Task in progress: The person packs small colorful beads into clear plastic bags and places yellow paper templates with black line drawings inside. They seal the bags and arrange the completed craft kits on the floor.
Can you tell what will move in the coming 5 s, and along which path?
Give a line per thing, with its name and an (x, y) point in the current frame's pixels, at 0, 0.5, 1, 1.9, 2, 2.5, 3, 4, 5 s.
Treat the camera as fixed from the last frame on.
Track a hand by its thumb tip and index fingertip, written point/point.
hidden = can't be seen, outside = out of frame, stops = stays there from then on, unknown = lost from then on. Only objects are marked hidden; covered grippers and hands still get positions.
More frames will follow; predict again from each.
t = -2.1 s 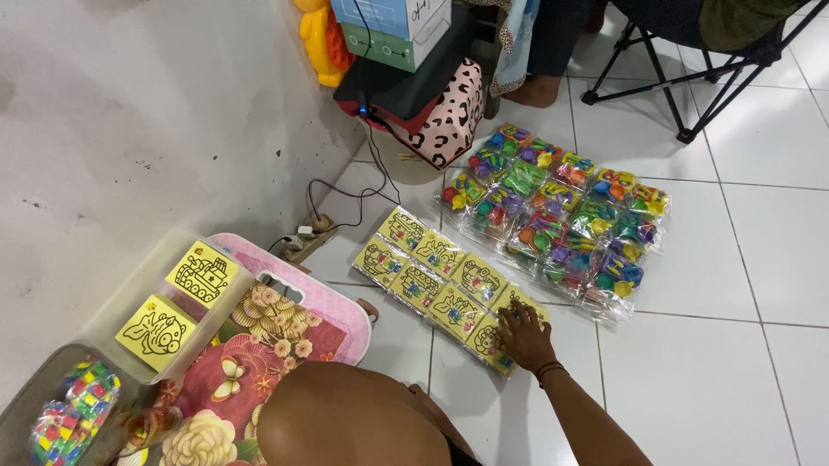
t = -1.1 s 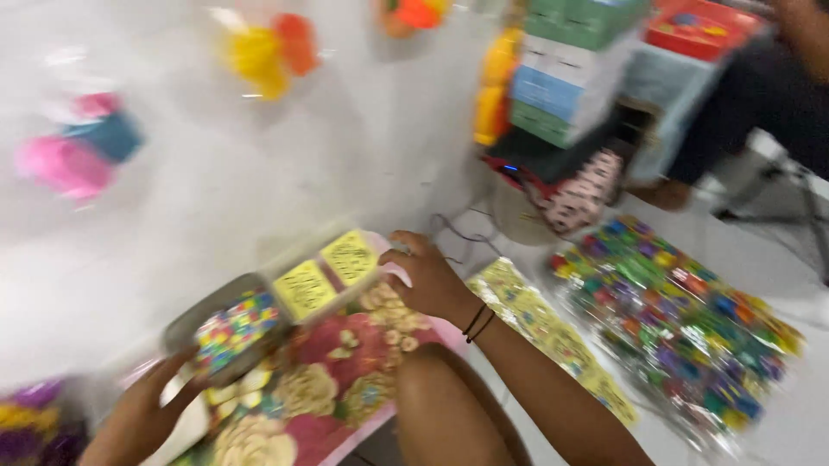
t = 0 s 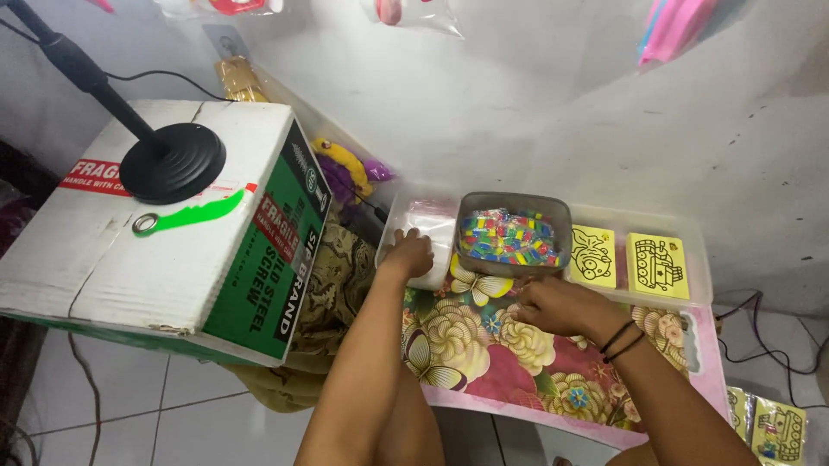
small clear plastic bag: (427, 241) (409, 248) (410, 244) (457, 251) (457, 251) (452, 249) (448, 246) (441, 251) (442, 241)
left hand: (431, 256)/(425, 243) (407, 237)/(404, 238) (400, 263)/(415, 244) (450, 278)/(435, 253) (449, 287)/(443, 275) (437, 282)/(424, 284) (427, 276)/(411, 283) (423, 275)/(419, 278) (413, 268)/(409, 276)
right hand: (513, 313)/(542, 321) (501, 314)/(528, 316) (451, 282)/(448, 236) (486, 239)/(481, 238) (485, 237)/(480, 237) (482, 230)/(479, 235) (484, 227)/(484, 234) (484, 219)/(453, 232) (519, 194)/(483, 233)

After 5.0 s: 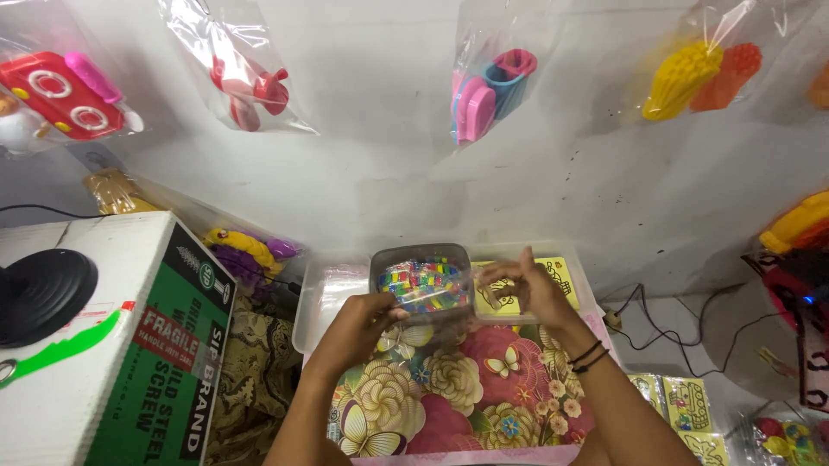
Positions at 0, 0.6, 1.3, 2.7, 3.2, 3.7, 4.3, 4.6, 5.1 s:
yellow card with fish drawing: (496, 290) (496, 290) (499, 275) (515, 246) (516, 246) (498, 255) (493, 253) (488, 259) (467, 278)
small clear plastic bag: (435, 293) (427, 284) (427, 280) (428, 280) (428, 278) (420, 277) (420, 280) (418, 283) (421, 293)
left hand: (403, 312)/(398, 320) (396, 308)/(389, 313) (397, 306)/(387, 314) (399, 308)/(391, 312) (398, 306)/(388, 313) (394, 303)/(391, 306) (393, 301)/(390, 305) (397, 302)/(391, 305) (407, 305)/(401, 304)
right hand: (521, 247)/(480, 281) (508, 295)/(511, 291) (503, 288)/(502, 283) (528, 256)/(538, 236) (532, 255)/(535, 243) (518, 264)/(519, 251) (517, 261)/(518, 247) (513, 265)/(515, 250) (490, 278)/(485, 256)

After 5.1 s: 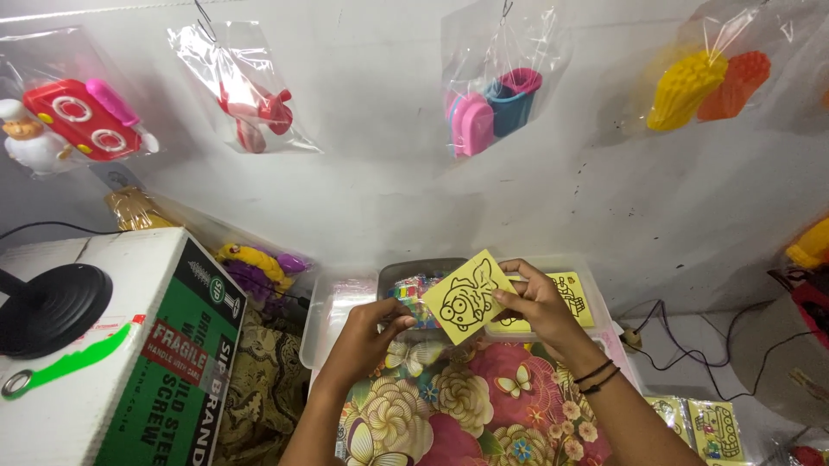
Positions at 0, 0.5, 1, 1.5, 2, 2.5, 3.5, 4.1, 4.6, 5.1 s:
yellow card with fish drawing: (469, 296) (465, 300) (457, 293) (455, 298) (457, 298) (452, 300) (451, 303) (444, 308) stops
small clear plastic bag: (427, 311) (441, 312) (450, 296) (453, 298) (457, 298) (454, 300) stops
left hand: (414, 323)/(408, 322) (422, 320)/(417, 323) (414, 315)/(411, 298) (425, 315)/(425, 314) (429, 315)/(429, 309) stops
right hand: (497, 296)/(493, 273) (484, 295)/(481, 281) (495, 291)/(490, 276) (496, 293)/(490, 277) (498, 290)/(493, 276) (492, 291)/(488, 275) (492, 293)/(486, 279) (487, 298)/(480, 285) (482, 295)/(478, 284) (480, 296)/(475, 286)

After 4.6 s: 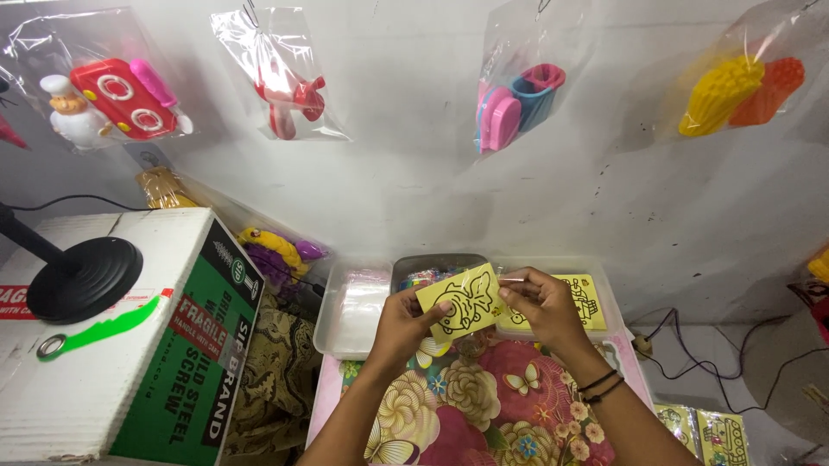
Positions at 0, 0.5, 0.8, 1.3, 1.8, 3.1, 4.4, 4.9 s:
yellow card with fish drawing: (461, 302) (461, 300) (464, 301) (460, 302) (463, 298) (447, 292) (451, 301) (448, 302)
left hand: (451, 308)/(446, 300) (452, 309)/(447, 303) (452, 309)/(446, 303) (449, 307)/(445, 300) (451, 302)/(447, 292) (436, 300)/(433, 291) (439, 308)/(436, 303) (437, 309)/(435, 302)
right hand: (502, 294)/(498, 283) (500, 295)/(496, 285) (505, 294)/(500, 283) (503, 295)/(499, 287) (504, 291)/(502, 281) (518, 276)/(507, 281) stops

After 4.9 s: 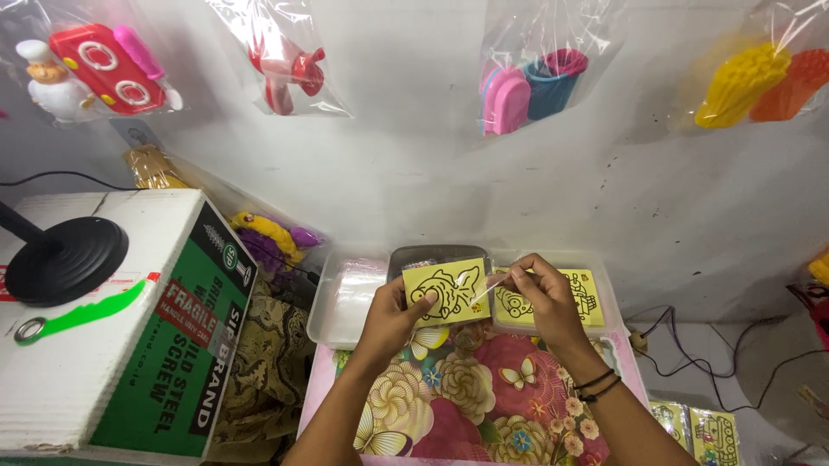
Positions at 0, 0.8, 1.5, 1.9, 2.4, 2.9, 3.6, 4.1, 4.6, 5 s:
yellow card with fish drawing: (446, 293) (411, 280) (404, 282) (405, 283) (410, 283) stops
small clear plastic bag: (457, 290) (426, 277) (418, 279) (420, 280) (424, 280) stops
left hand: (434, 300)/(432, 292) (397, 288)/(396, 272) (389, 288)/(391, 271) (393, 291)/(396, 273) (396, 291)/(397, 274) stops
right hand: (516, 268)/(504, 277) (516, 278)/(506, 273) (480, 361)/(476, 347) (484, 355)/(477, 351) (477, 343)/(479, 344) (483, 320)/(475, 321) (484, 322)/(475, 325) (482, 327)/(470, 327) (480, 330)/(470, 327) (477, 333)/(471, 334)

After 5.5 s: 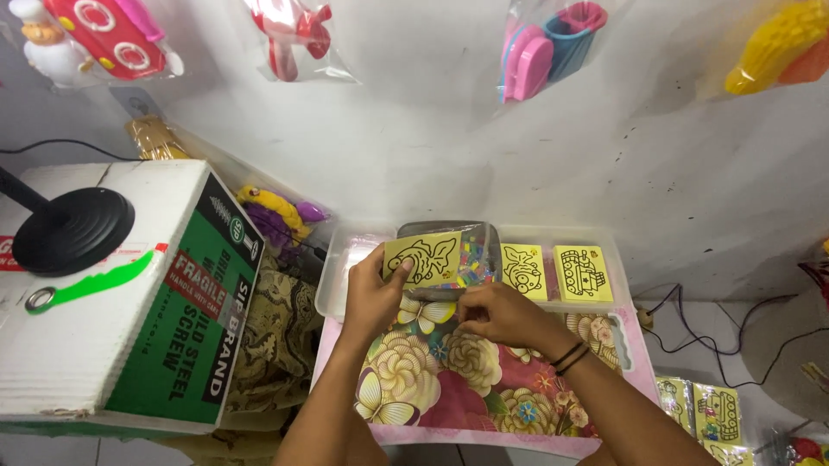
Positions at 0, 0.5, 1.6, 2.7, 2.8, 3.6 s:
right hand: (464, 330)/(468, 325) (449, 354)/(447, 355) (450, 358)/(450, 359) (451, 366)/(455, 359) (453, 364)/(455, 359) (514, 349)/(513, 342)

